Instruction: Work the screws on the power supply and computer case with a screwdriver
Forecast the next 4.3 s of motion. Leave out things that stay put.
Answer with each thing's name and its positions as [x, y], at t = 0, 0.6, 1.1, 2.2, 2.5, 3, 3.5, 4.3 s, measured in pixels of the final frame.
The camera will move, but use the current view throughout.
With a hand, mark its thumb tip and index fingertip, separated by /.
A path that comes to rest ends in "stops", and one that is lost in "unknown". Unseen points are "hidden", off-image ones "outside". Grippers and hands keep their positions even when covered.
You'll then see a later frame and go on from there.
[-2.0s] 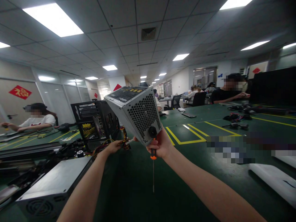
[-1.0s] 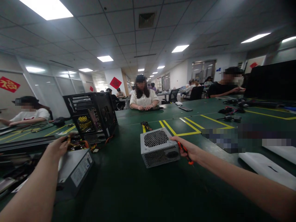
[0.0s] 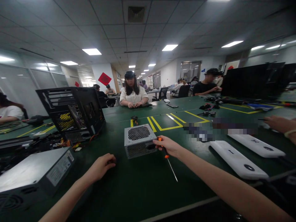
orange and black screwdriver: [166, 157] [170, 157] [166, 164] [165, 153] [163, 153] [160, 154] [157, 147] [159, 145]
left hand: [113, 164]/[114, 164] [141, 159]/[143, 159] [143, 151]/[146, 146] [141, 149]/[142, 148] [140, 155]/[142, 155] [142, 157]/[142, 159] [139, 156]/[141, 158] [144, 152]/[145, 150]
right hand: [153, 141]/[154, 139] [160, 138]/[159, 137] [151, 147]/[151, 146] [164, 138]/[164, 136] [161, 141]/[161, 138] [158, 143]/[159, 136] [158, 143]/[160, 137] [164, 142]/[166, 138]

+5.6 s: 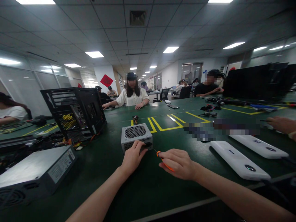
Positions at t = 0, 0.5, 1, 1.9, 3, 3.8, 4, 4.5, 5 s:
orange and black screwdriver: [160, 155] [161, 155] [157, 161] [157, 163] [159, 163] [158, 160] [158, 159] [158, 158] [159, 156]
left hand: [146, 150]/[146, 146] [148, 153]/[151, 149] [145, 146]/[149, 150] [146, 145]/[148, 149] [151, 149]/[153, 150] [152, 151]/[152, 147] stops
right hand: [163, 166]/[163, 165] [165, 171]/[167, 172] [162, 177]/[166, 180] [162, 178]/[163, 181] [162, 184]/[160, 182] [161, 177]/[160, 175] [161, 176]/[159, 174] [162, 175]/[159, 172] [163, 171]/[159, 169]

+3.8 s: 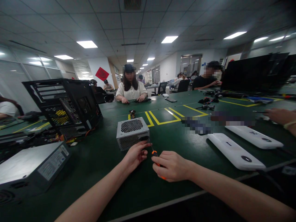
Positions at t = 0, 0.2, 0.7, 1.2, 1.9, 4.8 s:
orange and black screwdriver: [154, 154] [155, 153] [154, 152] [155, 150] [154, 150] [156, 148]
left hand: [148, 145]/[149, 141] [148, 145]/[148, 141] [148, 145]/[148, 141] [147, 145]/[147, 141] [147, 145]/[148, 141] [142, 140]/[145, 141]
right hand: [158, 171]/[156, 168] [158, 170]/[156, 168] [158, 169]/[156, 166] [159, 165]/[156, 163] [158, 168]/[155, 162] [160, 162]/[158, 159]

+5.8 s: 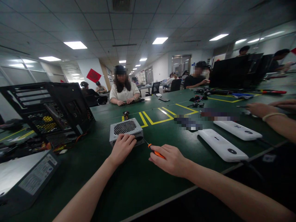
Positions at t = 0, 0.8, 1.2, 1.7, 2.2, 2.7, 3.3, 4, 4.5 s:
orange and black screwdriver: [150, 146] [150, 147] [149, 147] [148, 147] [148, 148] [146, 151] stops
left hand: [133, 143]/[136, 141] [135, 143]/[135, 142] [135, 143]/[136, 143] [135, 142]/[137, 141] [135, 142]/[136, 142] [136, 141]/[136, 141] [136, 141]/[139, 135] [134, 142]/[135, 139] [135, 142]/[134, 142]
right hand: [155, 160]/[152, 157] [155, 158]/[152, 155] [154, 159]/[152, 158] [154, 160]/[151, 156] [154, 163]/[151, 158] [152, 171]/[146, 164] [151, 169]/[145, 162] [152, 170]/[146, 165] [151, 169]/[148, 163]

